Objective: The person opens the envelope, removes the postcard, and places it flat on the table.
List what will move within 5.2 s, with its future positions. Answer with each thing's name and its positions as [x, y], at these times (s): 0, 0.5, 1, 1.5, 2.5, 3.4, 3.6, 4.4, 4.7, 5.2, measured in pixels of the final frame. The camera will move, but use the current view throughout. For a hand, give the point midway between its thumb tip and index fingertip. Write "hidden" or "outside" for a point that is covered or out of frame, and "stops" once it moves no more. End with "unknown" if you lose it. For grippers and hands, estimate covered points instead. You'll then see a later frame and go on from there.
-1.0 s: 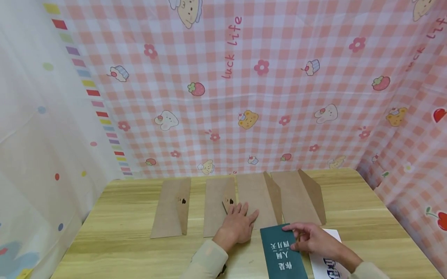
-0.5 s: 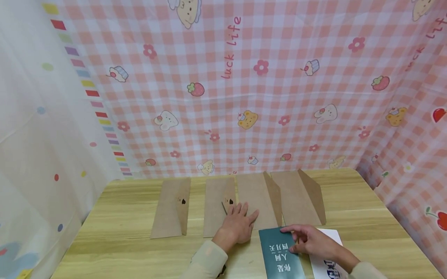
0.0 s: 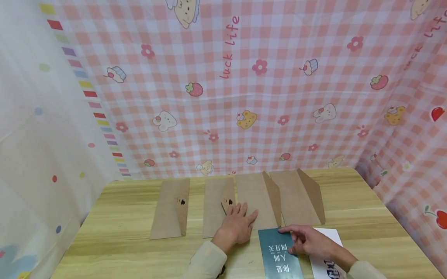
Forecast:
right hand: [279, 236] [279, 238] [279, 239] [279, 239] [278, 239] [277, 239] [277, 239] [276, 237] [274, 229] [268, 218]

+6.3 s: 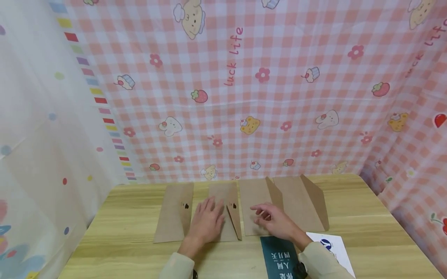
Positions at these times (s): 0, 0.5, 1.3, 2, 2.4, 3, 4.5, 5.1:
right hand: [250, 211] [241, 210] [231, 208] [229, 210] [229, 210] [229, 211] [241, 210] [244, 210]

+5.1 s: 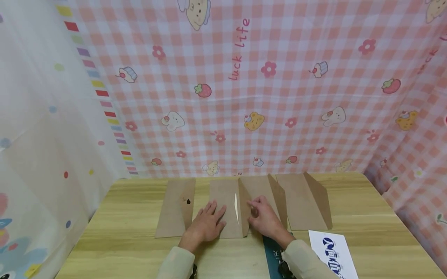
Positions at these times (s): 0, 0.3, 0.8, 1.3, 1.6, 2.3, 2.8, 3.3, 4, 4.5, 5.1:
right hand: [246, 207] [246, 208] [245, 208] [242, 205] [241, 203] stops

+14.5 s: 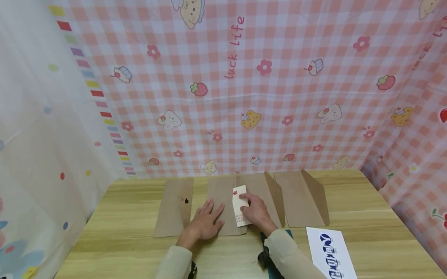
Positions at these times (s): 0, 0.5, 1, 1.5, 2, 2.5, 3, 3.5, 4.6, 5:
right hand: [239, 199] [240, 199] [240, 199] [241, 199] [243, 198] [244, 198] [246, 198] [247, 198] [252, 198] [252, 198]

